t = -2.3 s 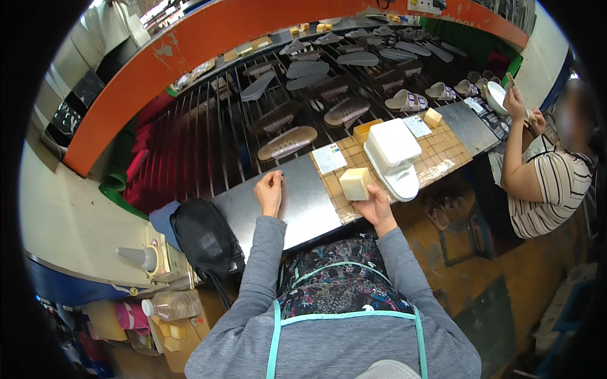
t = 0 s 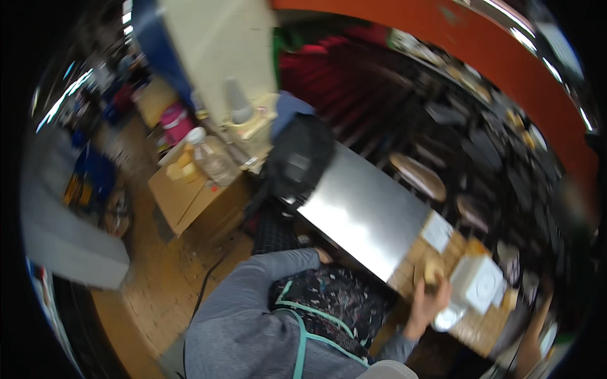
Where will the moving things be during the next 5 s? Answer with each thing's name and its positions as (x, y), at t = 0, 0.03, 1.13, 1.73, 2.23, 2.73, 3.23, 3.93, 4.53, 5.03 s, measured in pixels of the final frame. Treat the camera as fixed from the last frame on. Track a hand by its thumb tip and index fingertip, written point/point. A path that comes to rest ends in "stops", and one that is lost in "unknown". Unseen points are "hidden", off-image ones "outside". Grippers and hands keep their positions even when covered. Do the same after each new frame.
yellow sponge block: (432, 272) (431, 277) (482, 323) stops
left hand: (335, 264)/(333, 259) (334, 265)/(332, 261) (316, 258)/(317, 252) (332, 272)/(334, 269) (326, 271)/(324, 268) (323, 277)/(322, 271) (357, 262)/(355, 254) (343, 257)/(343, 248) (294, 258)/(293, 245) (291, 257)/(293, 245)
right hand: (425, 282)/(440, 276) (430, 288)/(446, 284) (392, 320)/(399, 316) (357, 326)/(364, 323) (351, 289)/(356, 285) (325, 290)/(326, 287) (336, 307)/(335, 306) (351, 285)/(351, 285) (352, 312)/(360, 315) (362, 308)/(359, 308)

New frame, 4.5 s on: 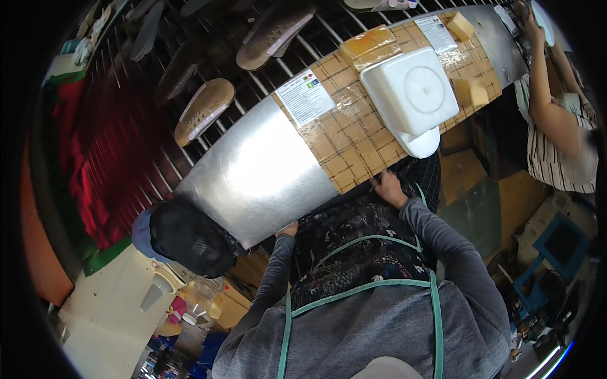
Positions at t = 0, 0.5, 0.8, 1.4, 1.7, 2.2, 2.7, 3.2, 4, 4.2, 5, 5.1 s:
left hand: (298, 210)/(285, 204) (296, 214)/(286, 203) (229, 218)/(210, 207) (255, 211)/(237, 196) (291, 201)/(275, 185) (309, 202)/(300, 198) (297, 193)/(290, 190) (274, 166)/(268, 158) (308, 163)/(304, 158) (321, 171)/(315, 170) (267, 213)/(268, 212) (263, 212)/(265, 209)
right hand: (370, 181)/(376, 172) (372, 158)/(371, 158) (371, 156)/(370, 156) (368, 150)/(367, 149) (365, 139)/(365, 137) (361, 157)/(363, 150) (364, 166)/(364, 155) (375, 184)/(381, 178) (392, 177)/(397, 173) (425, 183)/(428, 183) (417, 136)/(423, 133) (418, 139)/(424, 136)

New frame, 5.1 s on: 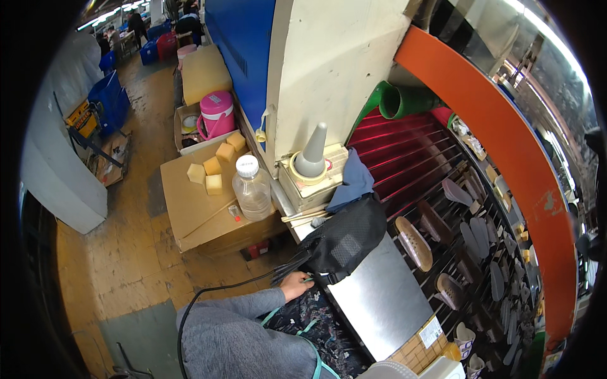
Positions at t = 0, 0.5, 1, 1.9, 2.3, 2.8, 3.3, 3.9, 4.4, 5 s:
yellow sponge block: outside outside outside outside outside outside outside outside (414, 352) (432, 343)
pink two-strap sandal with cork sole: (465, 339) (465, 339) (465, 339) (459, 331) (483, 335) (408, 330) (425, 317) (413, 341) (410, 334) (402, 339)
left hand: (316, 285)/(311, 283) (326, 311)/(319, 313) (318, 327)/(301, 319) (453, 326)/(452, 315) (468, 329)/(463, 325) (385, 346)/(403, 334) (409, 289)/(423, 304) (409, 309)/(417, 331) (405, 310)/(413, 320) (407, 316)/(411, 328)
right hand: outside outside outside outside outside outside outside outside (401, 363)/(422, 355) (415, 357)/(433, 350)

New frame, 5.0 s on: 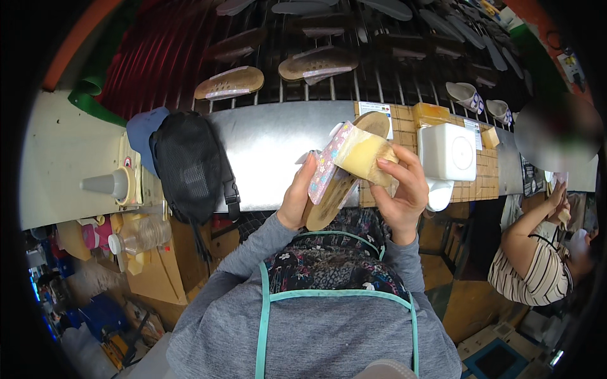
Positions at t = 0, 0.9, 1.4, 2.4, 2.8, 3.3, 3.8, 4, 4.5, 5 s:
yellow sponge block: (364, 154) (374, 192) (345, 182) (382, 196) (449, 218) (421, 204) (380, 166) (374, 166) (370, 186) (372, 189)
pink two-strap sandal with cork sole: (340, 173) (356, 103) (318, 101) (349, 101) (334, 112) (376, 162) (348, 179) (346, 181) (362, 152) (355, 106)
left hand: (308, 153)/(341, 149) (306, 125)/(344, 99) (269, 115)/(308, 93) (302, 92)/(334, 80) (249, 116)/(290, 83) (368, 105)/(389, 117) (345, 126)/(363, 134) (345, 129)/(363, 137) (359, 101)/(370, 116) (318, 61)/(343, 79)
right hand: (374, 180)/(377, 160) (368, 207)/(386, 182) (341, 198)/(356, 177) (369, 216)/(385, 198) (436, 229)/(449, 218) (409, 224)/(430, 201) (378, 188)/(384, 168) (378, 184)/(382, 163) (372, 201)/(373, 183) (368, 204)/(380, 183)

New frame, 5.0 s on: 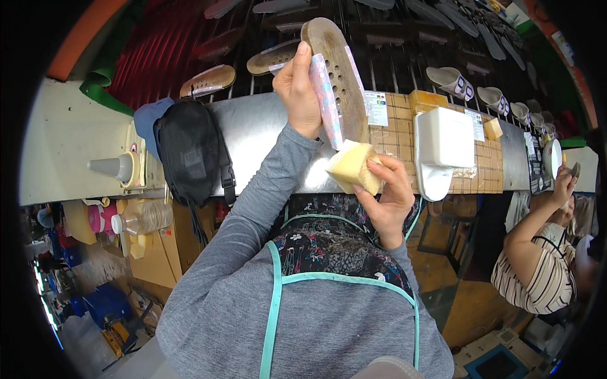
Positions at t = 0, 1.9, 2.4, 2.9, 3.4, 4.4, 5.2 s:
yellow sponge block: (354, 168) (373, 110) (378, 180) (422, 216) (433, 213) (453, 189) (354, 148)
pink two-strap sandal with cork sole: (336, 87) (347, 111) (348, 49) (375, 58) (357, 58) stops
pink two-strap sandal with cork sole: (450, 81) (450, 81) (450, 81) (450, 81) (456, 84) (300, 132) (292, 149)
left hand: (299, 47)/(325, 64) (329, 61)/(351, 74) (327, 30)/(333, 36) (375, 65)/(366, 65) (440, 77)/(433, 71) (337, 117)/(353, 106) (280, 140)/(322, 134)
right hand: (356, 188)/(366, 165) (369, 135)/(384, 105) (373, 190)/(387, 173) (415, 222)/(432, 214) (425, 222)/(442, 214) (464, 205)/(463, 187) (357, 173)/(367, 151)

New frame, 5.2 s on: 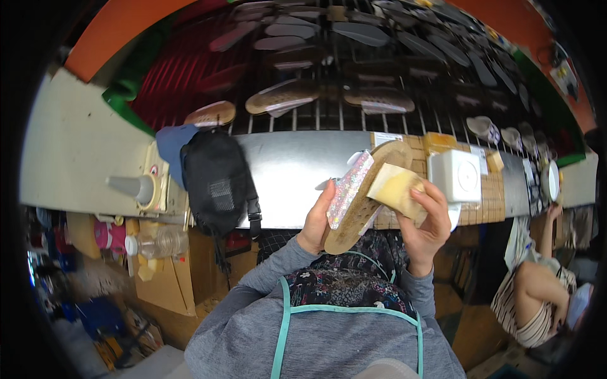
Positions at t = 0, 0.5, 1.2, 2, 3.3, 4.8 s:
yellow sponge block: (397, 190) (400, 184) (410, 191) (402, 206) (401, 211) (460, 236)
pink two-strap sandal with cork sole: (363, 194) (381, 191) (401, 190) (413, 138) (391, 134) (405, 169)
left hand: (327, 179)/(363, 176) (342, 175)/(375, 177) (366, 166)/(394, 171) (366, 138)/(400, 132) (346, 128)/(375, 120) (375, 142)/(397, 143)
right hand: (397, 212)/(411, 194) (400, 204)/(419, 185) (411, 211)/(422, 192) (397, 224)/(418, 204) (392, 225)/(413, 209) (451, 244)/(469, 234)

